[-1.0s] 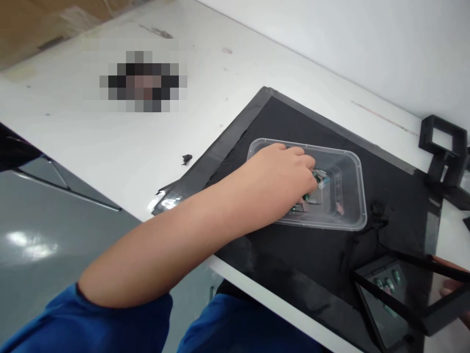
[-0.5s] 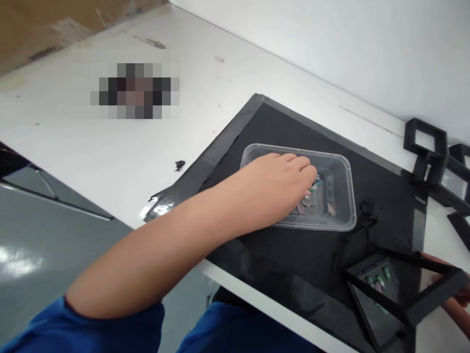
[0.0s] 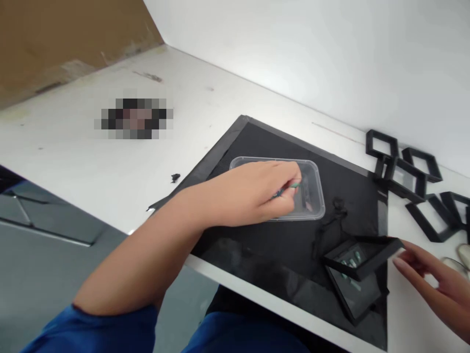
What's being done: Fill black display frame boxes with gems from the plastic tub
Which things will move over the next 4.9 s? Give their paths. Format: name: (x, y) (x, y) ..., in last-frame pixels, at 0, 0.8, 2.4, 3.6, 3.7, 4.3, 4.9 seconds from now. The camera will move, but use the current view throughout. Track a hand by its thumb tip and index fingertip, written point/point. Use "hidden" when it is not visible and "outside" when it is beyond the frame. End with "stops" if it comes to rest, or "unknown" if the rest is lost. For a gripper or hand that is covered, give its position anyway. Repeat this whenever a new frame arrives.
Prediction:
green nail-shaped gem: (295, 185) hidden hidden (365, 275) (365, 276) (362, 279) (359, 283)
right hand: (395, 263)/(391, 246) (440, 253)/(417, 243) unknown

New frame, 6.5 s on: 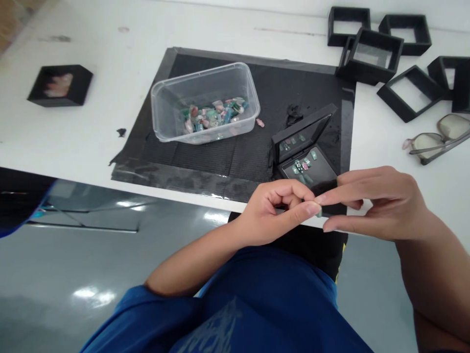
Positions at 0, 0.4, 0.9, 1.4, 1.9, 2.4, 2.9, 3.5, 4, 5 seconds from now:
green nail-shaped gem: (319, 212) (322, 213) (326, 215) (323, 218) (327, 212) (323, 182) (323, 180) (320, 174) (321, 175) (313, 173)
left hand: (329, 211)/(310, 212) (322, 203)/(311, 207) (327, 221)/(319, 220) (321, 224)/(316, 225) (325, 218)/(318, 219) (329, 226)/(314, 230) (332, 233)/(315, 234) (329, 236)/(313, 239) stops
right hand: (322, 231)/(313, 210) (317, 212)/(313, 201) (320, 222)/(324, 215) (328, 219)/(323, 218) (327, 213)/(329, 221) (327, 183)/(329, 187) (326, 174)/(330, 178) (326, 180)/(330, 178) (328, 182)/(323, 176) (324, 180)/(317, 177)

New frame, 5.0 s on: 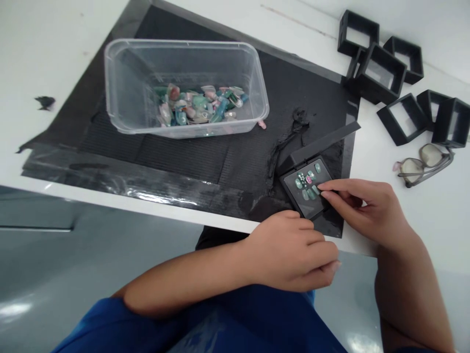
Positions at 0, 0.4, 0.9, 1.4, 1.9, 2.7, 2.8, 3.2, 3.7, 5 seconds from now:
right hand: (326, 197)/(319, 193) (332, 193)/(322, 183) (348, 187)/(342, 180) (349, 186)/(349, 181) (346, 187)/(343, 180) (350, 188)/(349, 184) (349, 190)/(348, 183) (349, 189)/(347, 178) (348, 192)/(347, 181) (346, 192)/(348, 181)

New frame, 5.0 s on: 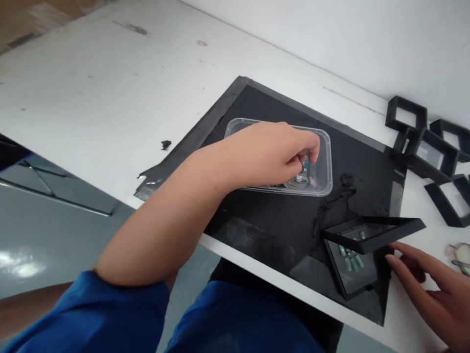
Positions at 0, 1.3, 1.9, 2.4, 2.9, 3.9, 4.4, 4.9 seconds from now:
left hand: (292, 162)/(305, 162) (284, 164)/(283, 168) (288, 174)/(281, 179) (287, 174)/(281, 179) (288, 169)/(285, 172) (345, 151)/(331, 164) unknown
right hand: (389, 264)/(389, 247) (385, 265)/(383, 242) (388, 262)/(386, 243) (385, 269)/(387, 242) (384, 269)/(387, 244) (410, 264)/(393, 241) (441, 269)/(406, 229) outside

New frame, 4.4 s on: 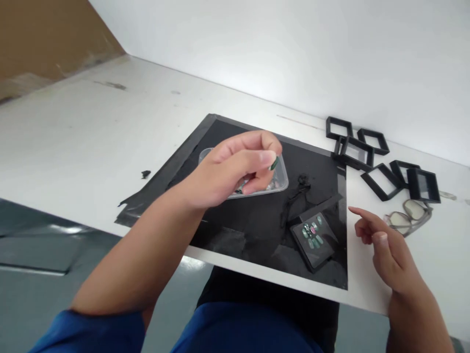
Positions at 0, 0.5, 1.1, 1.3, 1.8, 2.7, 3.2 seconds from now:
dark green nail-shaped gem: (274, 164) outside outside outside (334, 304) (331, 231) (323, 230)
left hand: (282, 159)/(266, 166) outside outside outside outside (241, 288)/(247, 285) (237, 272)/(245, 280)
right hand: (371, 231)/(349, 209) (399, 282)/(380, 257) outside/(323, 344) outside outside (330, 237)/(331, 229) (331, 237)/(326, 230)

